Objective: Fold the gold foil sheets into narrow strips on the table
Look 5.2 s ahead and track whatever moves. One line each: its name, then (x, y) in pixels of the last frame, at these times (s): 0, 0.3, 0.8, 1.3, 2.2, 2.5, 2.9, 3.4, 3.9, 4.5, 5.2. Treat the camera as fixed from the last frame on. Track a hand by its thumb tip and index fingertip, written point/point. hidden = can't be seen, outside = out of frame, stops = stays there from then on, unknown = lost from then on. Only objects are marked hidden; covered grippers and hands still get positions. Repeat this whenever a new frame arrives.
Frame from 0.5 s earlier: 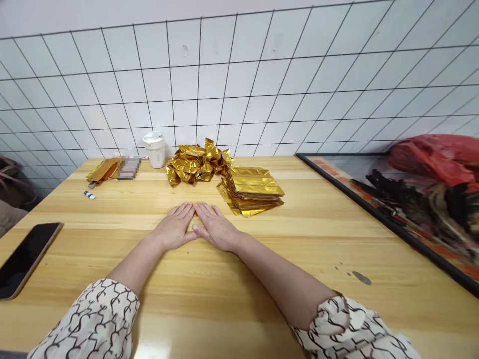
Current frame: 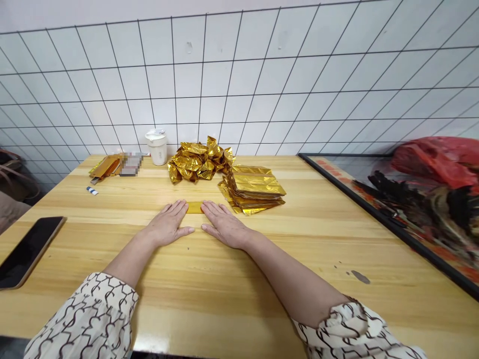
right hand: (199, 225)/(198, 206) (199, 225)/(199, 206) (188, 221)/(191, 202) (194, 224)/(196, 204) (209, 217)/(204, 207) (214, 213)/(210, 214) (213, 215)/(209, 213) (212, 213)/(205, 211) (214, 209)/(207, 209) (213, 209)/(208, 209) (208, 205)/(209, 213)

